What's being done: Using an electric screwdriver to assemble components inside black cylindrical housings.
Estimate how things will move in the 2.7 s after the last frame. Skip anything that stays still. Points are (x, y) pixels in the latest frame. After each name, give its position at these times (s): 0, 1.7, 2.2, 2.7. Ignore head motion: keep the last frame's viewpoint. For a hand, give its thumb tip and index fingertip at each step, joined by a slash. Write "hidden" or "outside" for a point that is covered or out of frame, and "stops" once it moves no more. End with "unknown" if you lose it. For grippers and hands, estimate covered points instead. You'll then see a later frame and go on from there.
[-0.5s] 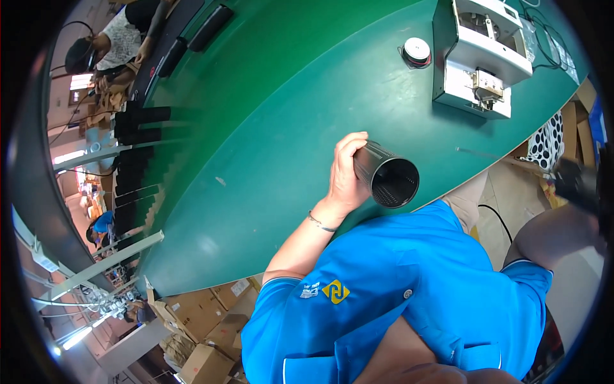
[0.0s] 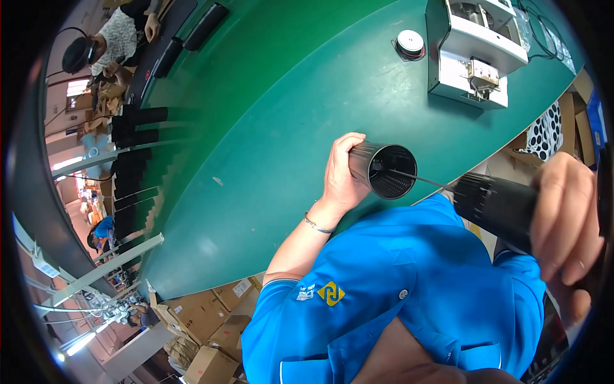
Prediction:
black ribbed cylindrical housing: (384, 169) (379, 153) (388, 167) (390, 165)
black electric screwdriver: hidden (586, 114) (574, 141) (532, 199)
left hand: (376, 166)/(364, 139) (378, 155)/(361, 116) (381, 161)/(370, 131) (379, 158)/(368, 130)

